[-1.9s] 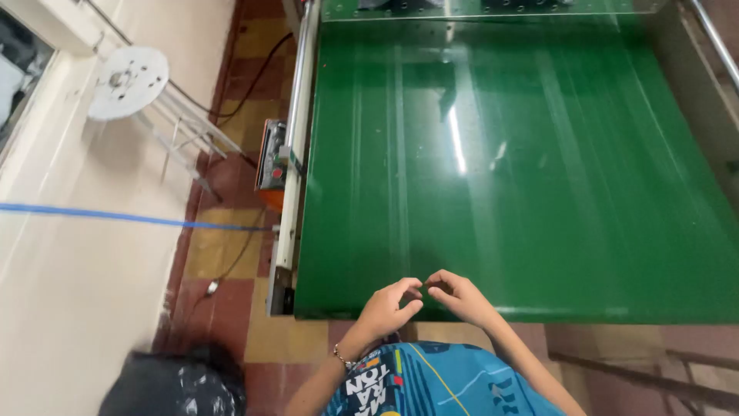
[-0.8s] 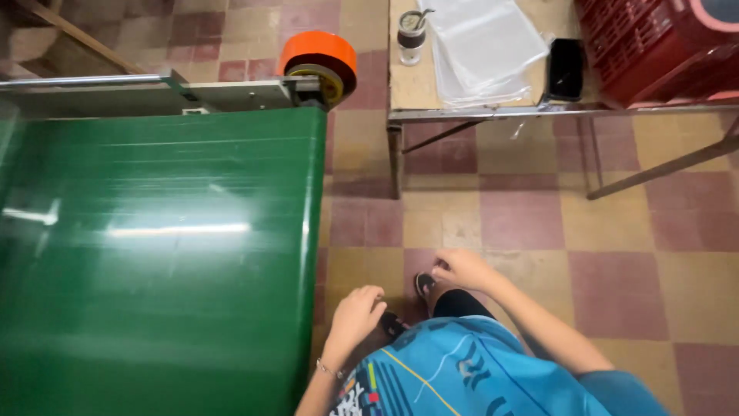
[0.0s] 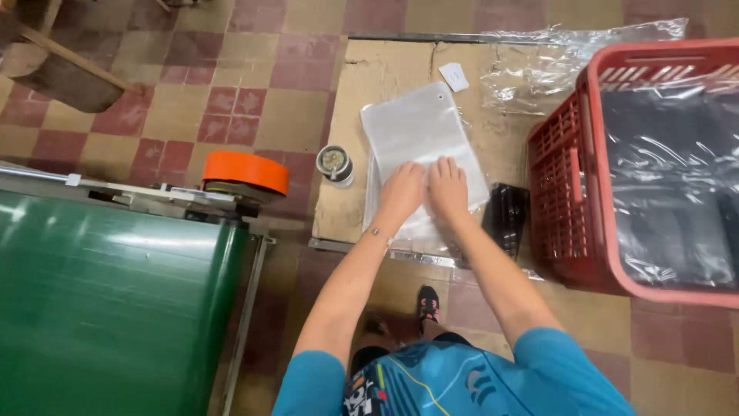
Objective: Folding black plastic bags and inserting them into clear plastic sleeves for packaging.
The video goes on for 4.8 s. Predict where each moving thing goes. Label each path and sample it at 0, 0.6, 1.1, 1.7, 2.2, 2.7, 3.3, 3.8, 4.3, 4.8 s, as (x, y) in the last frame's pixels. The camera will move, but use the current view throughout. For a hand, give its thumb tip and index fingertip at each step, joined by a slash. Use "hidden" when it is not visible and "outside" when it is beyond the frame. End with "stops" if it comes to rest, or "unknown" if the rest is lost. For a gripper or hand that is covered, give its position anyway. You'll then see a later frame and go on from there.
left hand: (423, 180)/(423, 174) (444, 120)/(443, 114) (443, 122)/(433, 108) (445, 129)/(447, 123) (445, 125)/(442, 116) (446, 124)/(443, 122) (447, 123)/(443, 120) (448, 106)/(448, 112) (453, 107)/(462, 103) (461, 122)/(457, 123)
right hand: (428, 182)/(432, 164) (451, 153)/(451, 143) (450, 115)/(452, 112) (452, 112)/(450, 100) (452, 116)/(453, 113) (452, 117)/(453, 109) (452, 115)/(454, 109) (469, 119)/(472, 119) (472, 99)/(472, 103) (467, 119)/(469, 120)

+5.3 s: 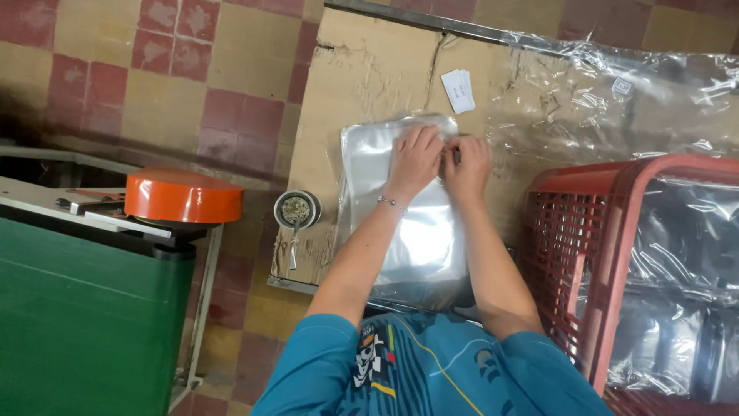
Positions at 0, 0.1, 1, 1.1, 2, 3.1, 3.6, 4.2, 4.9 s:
right hand: (447, 150)/(451, 149) (444, 154)/(447, 151) (446, 140)/(449, 136) (446, 137)/(454, 126) (442, 134)/(447, 137) (442, 147)/(449, 130) (434, 147)/(441, 139) (445, 136)/(447, 141) (436, 146)/(442, 145)

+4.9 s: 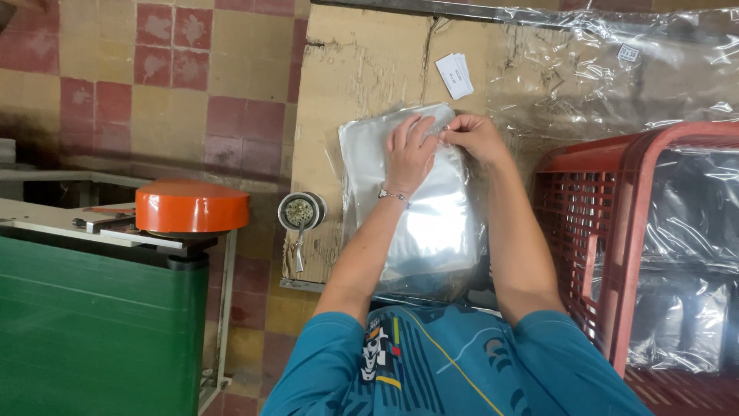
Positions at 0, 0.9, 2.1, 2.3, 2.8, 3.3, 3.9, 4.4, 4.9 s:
left hand: (432, 139)/(431, 143) (432, 141)/(434, 142) (430, 147)/(430, 142) (432, 147)/(432, 139) (443, 136)/(440, 136) (440, 145)/(441, 140) (439, 142)/(438, 141) (441, 143)/(442, 133) (441, 158)/(439, 117)
right hand: (435, 136)/(442, 134) (445, 136)/(443, 120) (447, 135)/(449, 132) (447, 133)/(448, 133) (455, 131)/(453, 125) (455, 141)/(446, 126) (446, 133)/(451, 130) (462, 132)/(458, 125) (474, 128)/(478, 114)

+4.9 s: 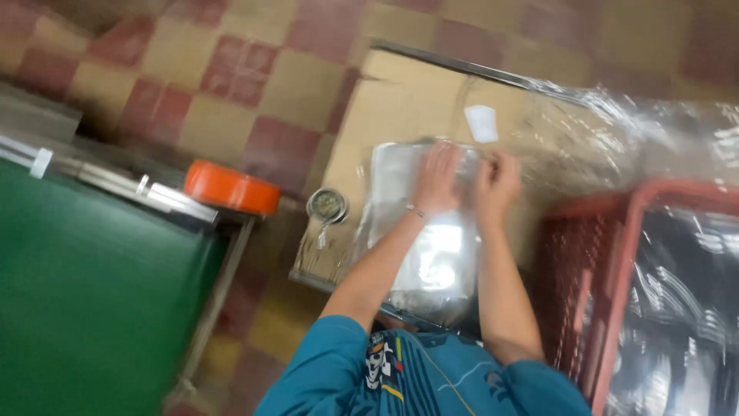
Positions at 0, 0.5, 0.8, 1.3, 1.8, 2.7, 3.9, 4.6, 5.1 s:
left hand: (455, 188)/(459, 151) (328, 353)/(320, 352) outside outside outside (78, 377)/(34, 373) outside outside (2, 397)/(10, 394)
right hand: (487, 164)/(493, 153) (305, 311)/(324, 310) outside outside (83, 343)/(81, 317) (75, 291)/(76, 266) (51, 310)/(66, 295) (15, 406)/outside outside

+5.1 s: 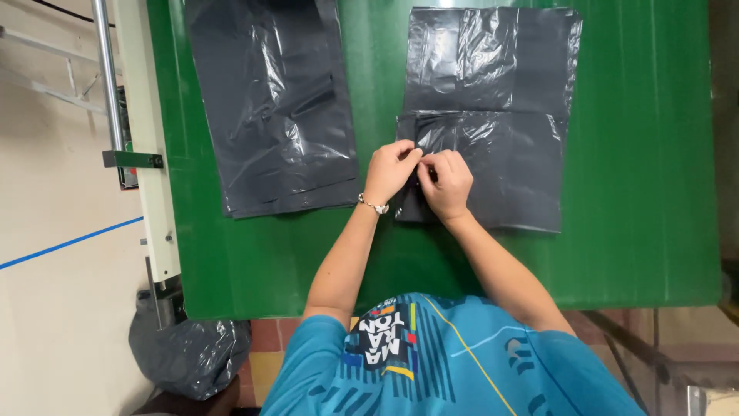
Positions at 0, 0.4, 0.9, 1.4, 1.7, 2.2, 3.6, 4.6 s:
black plastic bag: (487, 118) (487, 115) (485, 119) (490, 119) (490, 115) (490, 83) (596, 121) (570, 125)
left hand: (420, 152)/(418, 152) (409, 139)/(403, 139) (422, 156)/(418, 152) (429, 158)/(427, 157) (413, 137)/(436, 149) (389, 95)/(405, 134) (548, 174)/(542, 169) (537, 165)/(533, 162)
right hand: (421, 160)/(422, 162) (429, 158)/(429, 159) (429, 160)/(432, 158) (435, 162)/(442, 154) (423, 166)/(424, 164) (393, 193)/(406, 193) (542, 158)/(548, 152) (548, 151)/(555, 153)

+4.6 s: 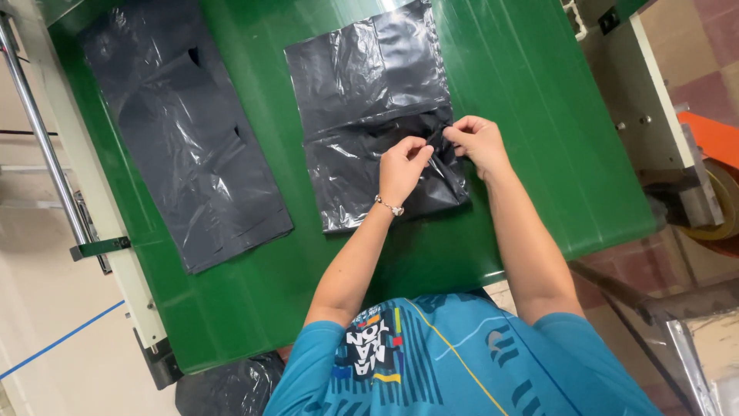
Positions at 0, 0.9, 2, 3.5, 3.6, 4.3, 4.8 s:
black plastic bag: (375, 119) (374, 121) (373, 118) (390, 172) (388, 174) (413, 197) (424, 206)
left hand: (430, 149)/(427, 147) (438, 159)/(439, 151) (438, 195)/(442, 160) (393, 167)/(378, 128) (390, 178)/(370, 134) (411, 246)/(409, 240) (365, 202)/(349, 170)
right hand: (443, 132)/(451, 132) (438, 126)/(443, 138) (429, 49)/(434, 36) (380, 167)/(380, 135) (375, 181)/(380, 138) (404, 259)/(387, 246) (469, 230)/(488, 214)

